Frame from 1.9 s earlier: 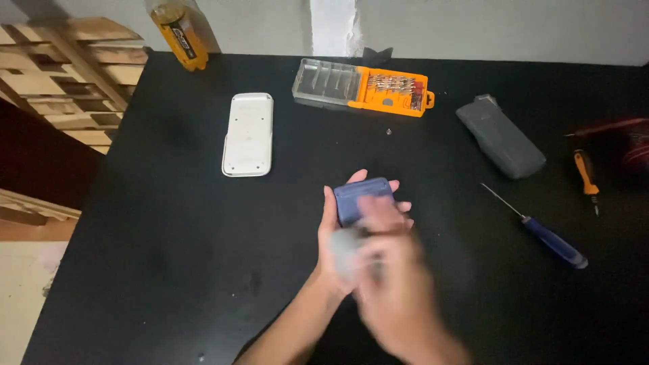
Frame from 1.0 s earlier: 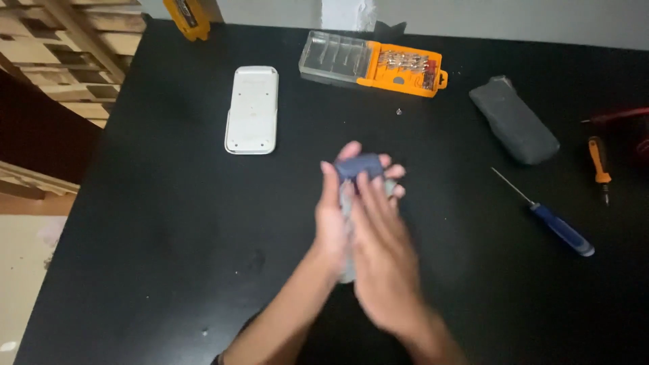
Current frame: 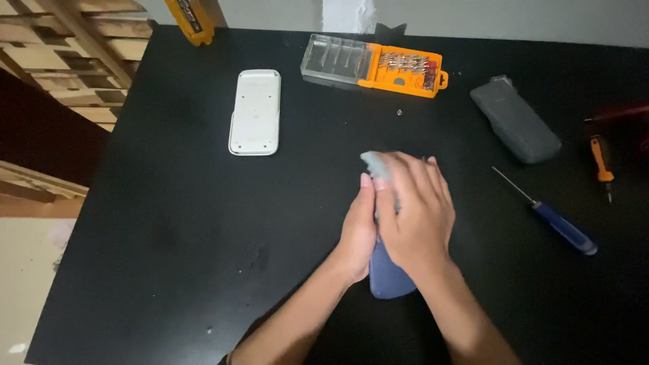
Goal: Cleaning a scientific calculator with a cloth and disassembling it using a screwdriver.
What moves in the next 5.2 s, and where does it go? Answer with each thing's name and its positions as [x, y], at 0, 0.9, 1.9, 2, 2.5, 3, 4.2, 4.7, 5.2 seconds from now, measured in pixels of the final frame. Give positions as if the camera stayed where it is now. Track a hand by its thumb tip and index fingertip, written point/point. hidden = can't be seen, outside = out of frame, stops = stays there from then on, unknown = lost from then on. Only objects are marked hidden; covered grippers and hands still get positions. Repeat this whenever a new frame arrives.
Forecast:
blue-backed scientific calculator: [387, 266] [355, 195] [399, 168] [403, 168] [422, 182] [421, 209] [408, 197] [408, 183] [405, 184]
grey cleaning cloth: [377, 170] [406, 229] [402, 212] [410, 207] [434, 188] [455, 181] [416, 203] [401, 219] [397, 215]
left hand: [366, 173]/[400, 170] [301, 165]/[318, 148] [386, 179]/[406, 174] [386, 184]/[409, 172] [401, 202]/[407, 163] [415, 200]/[420, 175] [402, 198]/[436, 177] [380, 190]/[420, 176] [378, 192]/[417, 172]
right hand: [379, 183]/[378, 151] [396, 220]/[398, 210] [401, 222]/[423, 183] [403, 216]/[422, 173] [428, 191]/[433, 161] [441, 190]/[463, 153] [445, 186]/[461, 141] [400, 229]/[408, 188] [398, 227]/[402, 186]

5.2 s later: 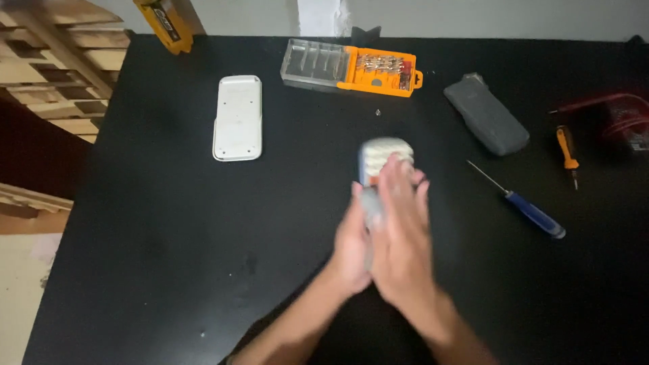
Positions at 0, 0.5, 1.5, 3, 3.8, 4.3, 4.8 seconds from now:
blue-backed scientific calculator: [381, 180] [377, 199] [380, 201] [324, 189] [353, 191] [339, 191] [376, 209]
grey cleaning cloth: [372, 210] [383, 224] [439, 228] [565, 239] [638, 252] stops
dark grey calculator cover: [487, 116] [487, 116] [487, 116] [487, 116] [481, 107] [386, 212] [384, 202]
left hand: [356, 190]/[393, 168] [349, 183]/[396, 168] [359, 178]/[366, 174] [298, 172]/[334, 160] [309, 172]/[352, 154] [302, 172]/[356, 152] [344, 191]/[409, 180]
right hand: [376, 221]/[378, 182] [398, 245]/[414, 198] [413, 233]/[413, 216] [546, 247]/[546, 227] [472, 139]/[503, 106] [401, 257]/[433, 200] [381, 257]/[408, 209]

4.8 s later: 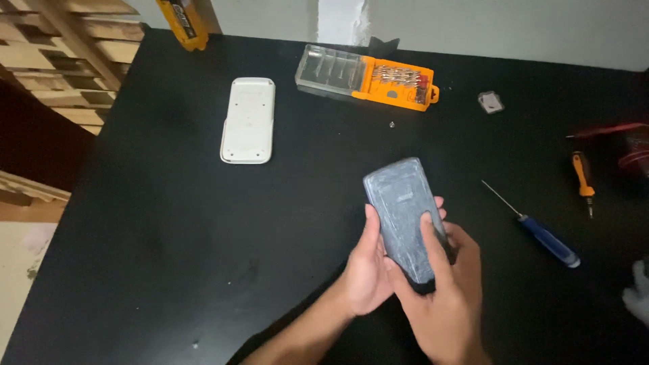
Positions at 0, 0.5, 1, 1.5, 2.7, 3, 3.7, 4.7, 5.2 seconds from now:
blue-backed scientific calculator: [390, 223] [423, 213] [424, 215] hidden hidden hidden hidden hidden hidden
dark grey calculator cover: [406, 217] [425, 214] [442, 211] [457, 208] [520, 131] [528, 134] [540, 126] [529, 89] [529, 89]
white calculator: [248, 121] [248, 121] [248, 121] [248, 121] [248, 121] [248, 121] [269, 152] [387, 268] [394, 254]
left hand: [359, 202]/[426, 195] [426, 235]/[418, 184] [430, 245]/[400, 190] [471, 288]/[475, 245] [461, 320]/[474, 299] [398, 216]/[390, 220] [286, 180]/[255, 147] [339, 295]/[361, 278] [410, 311]/[383, 236]
right hand: [391, 272]/[424, 225] [409, 258]/[402, 227] [442, 237]/[439, 220] [438, 257]/[481, 200] [547, 133]/[547, 123] [524, 193]/[528, 174] [500, 188]/[526, 171] [417, 252]/[408, 222] [408, 300]/[410, 270]

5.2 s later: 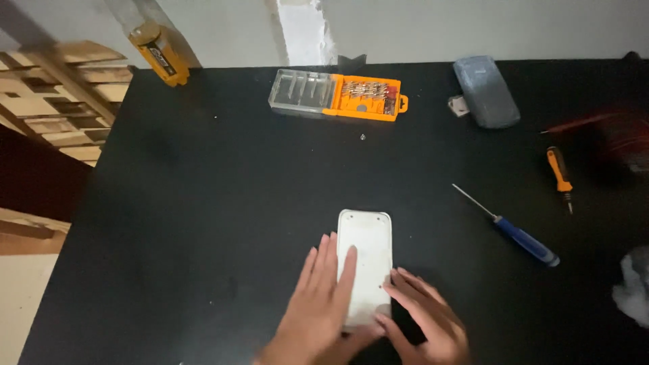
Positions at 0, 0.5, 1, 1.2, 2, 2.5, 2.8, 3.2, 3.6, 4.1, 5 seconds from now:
white calculator: [365, 269] [365, 275] [357, 254] [355, 280] [397, 298] [387, 287] [390, 288] [392, 286] [381, 287] [375, 301] [322, 263]
white calculator cover: hidden hidden hidden hidden hidden hidden hidden hidden hidden [384, 287] [479, 289]
blue-handled screwdriver: [511, 231] [511, 231] [511, 231] [511, 231] [511, 231] [511, 231] [511, 231] [497, 233] [463, 280] [405, 291] [526, 255]
left hand: [382, 326]/[355, 251] [389, 335]/[353, 256] outside/[442, 353] outside/[430, 363] outside/[373, 323] [409, 361]/[357, 265] outside/[361, 263] [407, 266]/[384, 215] [380, 241]/[371, 217] [353, 236]/[359, 203] [321, 207]/[310, 194]
right hand: [381, 315]/[381, 284] [382, 310]/[389, 283] [390, 245]/[374, 226] [393, 252]/[356, 235] [405, 252]/[405, 230] [399, 288]/[408, 262] [516, 246]/[542, 218] [500, 246]/[509, 225] [442, 286]/[438, 294] [388, 318]/[365, 283] [513, 288]/[459, 256]

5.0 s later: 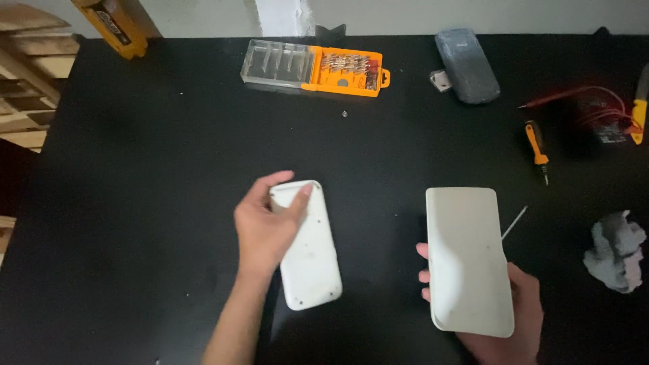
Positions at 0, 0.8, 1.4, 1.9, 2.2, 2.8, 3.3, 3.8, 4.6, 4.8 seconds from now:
white calculator: [306, 245] [354, 271] [352, 268] [352, 268] [352, 268] [352, 268] [352, 268] [364, 258] [388, 261] [414, 256]
white calculator cover: [469, 262] [420, 273] [227, 234] [231, 231] stops
blue-handled screwdriver: [512, 226] [471, 232] [433, 280] [455, 247] [442, 233] [445, 229] [449, 229] [442, 221] [472, 161] [479, 178]
orange screwdriver bit case with clear lid: [313, 69] [313, 69] [313, 69] [313, 69] [313, 69] [314, 70] [313, 71] [350, 65] stops
left hand: [304, 187]/[291, 174] [355, 219]/[355, 200] [213, 223]/[193, 200] [259, 220]/[257, 196] [324, 113]/[323, 84] [324, 91]/[313, 82] [328, 102]/[318, 79] [385, 261]/[364, 216] [406, 275]/[391, 231] [434, 268]/[417, 231]
right hand: [498, 259]/[444, 230] [438, 291]/[457, 293] [416, 273]/[420, 290] [439, 265]/[443, 231] [429, 239]/[424, 219] [431, 234]/[432, 217] [431, 237]/[435, 216] [427, 234]/[442, 208] [460, 181]/[462, 158] [463, 194]/[466, 171]

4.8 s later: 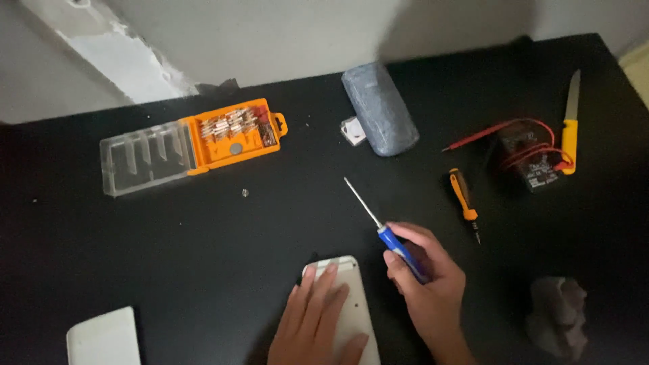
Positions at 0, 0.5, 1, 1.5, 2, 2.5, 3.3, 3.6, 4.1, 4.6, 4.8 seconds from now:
white calculator: [343, 320] [359, 292] [369, 295] stops
blue-handled screwdriver: [391, 241] [411, 202] [446, 193] [432, 202] [431, 203] [403, 206] [396, 202] [400, 205] [395, 210] [400, 203] [398, 213]
left hand: [363, 334]/[345, 292] [373, 290]/[362, 252] [384, 274]/[359, 226] [382, 272]/[363, 231] stops
right hand: [386, 254]/[388, 228] [408, 211]/[425, 195] [453, 178]/[492, 151] [429, 198]/[470, 163] [429, 197]/[470, 166] [399, 186]/[424, 172] [393, 178]/[406, 157] [394, 187]/[405, 167] [390, 201]/[399, 179] [402, 193]/[406, 172] [398, 202]/[401, 180]

